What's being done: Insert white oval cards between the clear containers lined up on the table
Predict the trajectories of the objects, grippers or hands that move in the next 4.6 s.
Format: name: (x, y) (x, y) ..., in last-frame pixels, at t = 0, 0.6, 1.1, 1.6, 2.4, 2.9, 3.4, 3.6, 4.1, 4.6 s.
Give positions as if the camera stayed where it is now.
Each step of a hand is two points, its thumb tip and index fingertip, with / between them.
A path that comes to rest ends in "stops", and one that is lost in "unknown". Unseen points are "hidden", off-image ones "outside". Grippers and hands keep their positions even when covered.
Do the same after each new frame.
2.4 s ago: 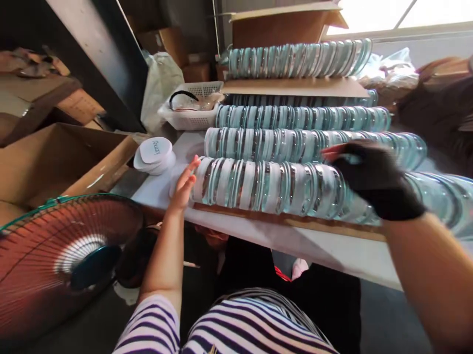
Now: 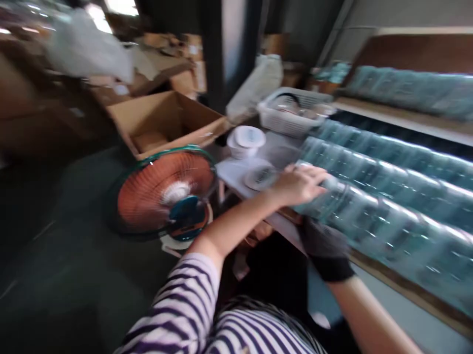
left hand: (326, 192)/(332, 182) (349, 204)/(364, 193) (351, 205)/(358, 193) (387, 232)/(399, 211) (381, 225)/(399, 215) (420, 245)/(441, 226) (427, 251)/(442, 234) (422, 248)/(440, 232) (435, 255)/(463, 237) (471, 281)/outside
right hand: (275, 204)/(277, 207) (361, 190)/(353, 190) (328, 240)/(323, 240) unknown

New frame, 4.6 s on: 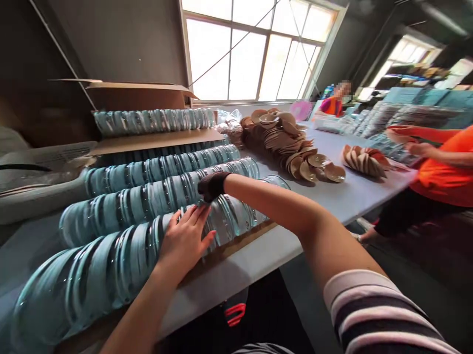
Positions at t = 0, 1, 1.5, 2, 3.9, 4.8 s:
left hand: (211, 227)/(212, 207) (224, 222)/(220, 200) (229, 220)/(222, 198) (231, 218)/(225, 194) (269, 207)/(263, 186) (282, 204)/(272, 180)
right hand: (202, 197)/(203, 198) (232, 198)/(233, 199) (229, 194)/(232, 195) (253, 223)/(249, 218) (253, 182)/(254, 181) (272, 178)/(272, 178)

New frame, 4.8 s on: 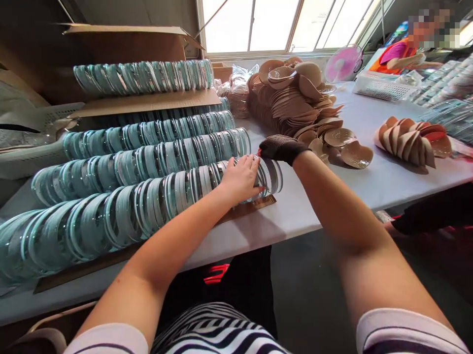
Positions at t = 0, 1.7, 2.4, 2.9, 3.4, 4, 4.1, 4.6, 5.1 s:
small bunch of white oval cards: outside outside outside outside (122, 261) (159, 247) (175, 229) (215, 240) (219, 212)
left hand: (264, 187)/(259, 157) (13, 244)/(2, 239) outside outside (118, 267)/(117, 260) (138, 262)/(162, 245) (156, 251)/(173, 241) (203, 248)/(217, 235) (216, 222)/(219, 224)
right hand: (262, 155)/(265, 155) (80, 273)/(72, 275) outside/(6, 252) (3, 327)/(4, 301) (129, 256)/(120, 244) (171, 228)/(176, 228) (189, 224)/(193, 223) (231, 221)/(222, 215) (235, 227)/(237, 218)

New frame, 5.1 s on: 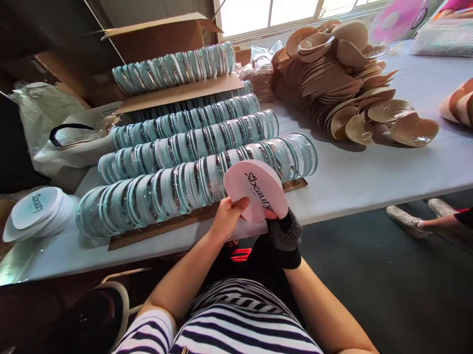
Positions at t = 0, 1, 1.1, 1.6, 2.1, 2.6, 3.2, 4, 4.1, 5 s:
small bunch of white oval cards: (250, 193) (289, 119) (293, 112) (295, 111) (300, 103) (287, 107) (265, 111) (267, 114) stops
white oval card: (259, 187) (312, 162) (313, 162) hidden hidden hidden hidden hidden hidden hidden
white oval card: hidden hidden hidden hidden hidden (302, 106) (324, 186) (291, 169) (292, 168) hidden
right hand: (268, 205)/(268, 198) (319, 158)/(325, 157) (323, 157)/(325, 157) (306, 166)/(304, 170) unknown

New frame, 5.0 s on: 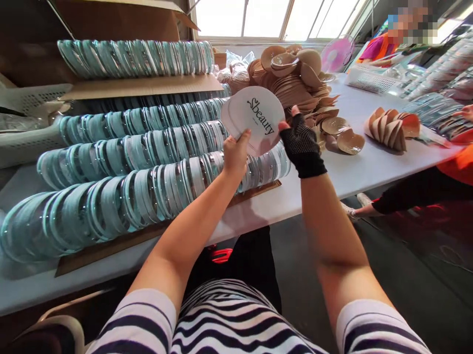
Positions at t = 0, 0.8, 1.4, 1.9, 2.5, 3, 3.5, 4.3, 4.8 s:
small bunch of white oval cards: (248, 120) (228, 121) (228, 122) (230, 121) (206, 120) (197, 124) (199, 123) (200, 123) (186, 138)
white oval card: (259, 119) (259, 185) hidden hidden hidden hidden hidden hidden hidden
white oval card: hidden hidden hidden hidden (293, 93) (233, 191) (226, 177) hidden hidden
left hand: (248, 129)/(249, 125) (218, 128)/(213, 123) (219, 130)/(215, 125) (223, 130)/(222, 127) (194, 131)/(189, 122) (192, 133)/(188, 124) (191, 132)/(187, 124) (193, 133)/(190, 126) (186, 140)/(185, 133)
right hand: (285, 126)/(289, 113) (268, 185)/(272, 182) (248, 172)/(248, 174) (267, 134)/(266, 129) (244, 150)/(247, 128) (241, 190)/(245, 185) (235, 178)/(237, 177) unknown

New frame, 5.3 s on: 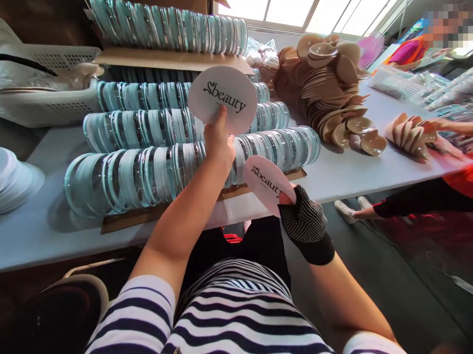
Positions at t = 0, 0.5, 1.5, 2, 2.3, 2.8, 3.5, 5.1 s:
small bunch of white oval cards: (222, 100) (219, 102) (219, 101) (231, 101) (216, 99) (185, 100) (185, 101) (160, 101)
white oval card: (268, 184) (246, 167) hidden hidden hidden hidden hidden hidden
white oval card: hidden hidden hidden hidden (232, 101) (251, 186) (221, 166) hidden
left hand: (222, 104)/(215, 98) (220, 106)/(210, 100) (220, 108)/(210, 100) (234, 109)/(229, 105) (231, 114)/(227, 110) (182, 100)/(175, 95) (184, 106)/(177, 100) (160, 112)/(152, 97)
right hand: (283, 195)/(284, 185) (258, 170)/(256, 159) (240, 175)/(238, 179) (264, 124)/(271, 105) (246, 129)/(251, 113) (269, 192)/(265, 177) (227, 167)/(228, 167) unknown

